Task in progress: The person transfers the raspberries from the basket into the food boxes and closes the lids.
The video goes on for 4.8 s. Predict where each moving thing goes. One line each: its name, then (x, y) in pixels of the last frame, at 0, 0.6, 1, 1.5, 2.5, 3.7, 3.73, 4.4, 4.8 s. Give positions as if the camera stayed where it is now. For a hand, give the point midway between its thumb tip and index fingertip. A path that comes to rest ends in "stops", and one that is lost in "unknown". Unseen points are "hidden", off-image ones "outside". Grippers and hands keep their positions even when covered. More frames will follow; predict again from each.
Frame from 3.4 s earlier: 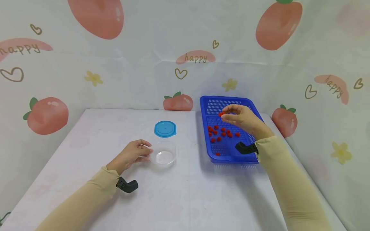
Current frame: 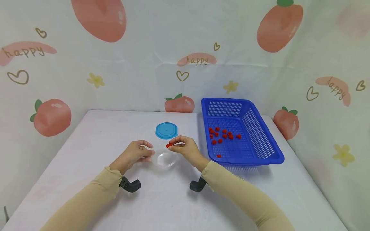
red raspberry: (169, 146) (169, 153) stops
red raspberry: (220, 141) (220, 141) (220, 141) (220, 141) (220, 141) (220, 140) (220, 140) (221, 119) (220, 111)
right hand: (167, 146) (167, 146) (172, 141) (204, 116) (220, 128) (219, 141) (219, 141) (220, 119) (220, 111)

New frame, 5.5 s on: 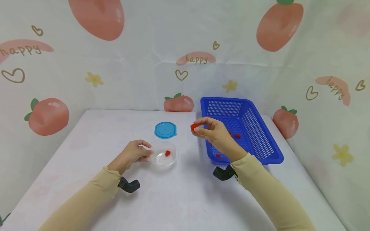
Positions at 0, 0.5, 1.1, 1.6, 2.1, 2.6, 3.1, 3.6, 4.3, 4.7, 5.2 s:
red raspberry: (194, 127) (175, 145) (171, 150) (161, 163) stops
right hand: (194, 128) (174, 145) (169, 152) (170, 151) (172, 150) (187, 131) (215, 111) (215, 127) (213, 141) (212, 143) (213, 139)

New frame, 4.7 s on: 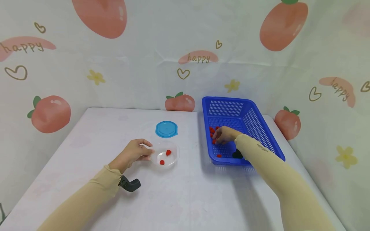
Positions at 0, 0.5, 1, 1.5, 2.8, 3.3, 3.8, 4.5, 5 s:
red raspberry: (214, 141) (214, 136) (219, 119) (222, 108) (174, 144) (172, 150) (173, 149) (159, 154) (159, 154)
right hand: (213, 143) (214, 138) (217, 121) (219, 109) (172, 146) (169, 152) (170, 150) (171, 150) (173, 147)

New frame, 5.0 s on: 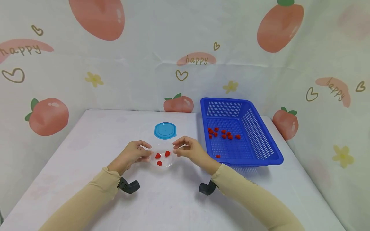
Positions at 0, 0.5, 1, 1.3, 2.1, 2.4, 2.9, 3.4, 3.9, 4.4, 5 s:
red raspberry: (238, 137) (238, 137) (238, 137) (238, 137) (238, 137) (238, 137) (238, 137) (237, 135) (235, 124) (232, 116) (223, 118)
right hand: (172, 148) (184, 134) (217, 107) (232, 103) (238, 121) (236, 127) (236, 134) (236, 136) (233, 125) (230, 116) (221, 118)

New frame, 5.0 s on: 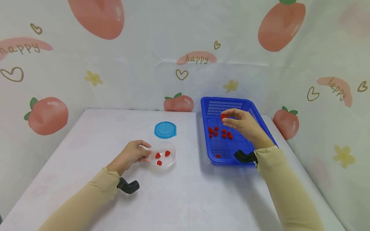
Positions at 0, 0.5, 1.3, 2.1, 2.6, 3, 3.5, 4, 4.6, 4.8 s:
red raspberry: (224, 117) (210, 124) (177, 146) (172, 150) (172, 150) (165, 158) stops
right hand: (221, 118) (207, 126) (174, 146) (169, 151) (170, 151) (171, 152) (171, 152) (176, 140) (215, 105) (224, 106)

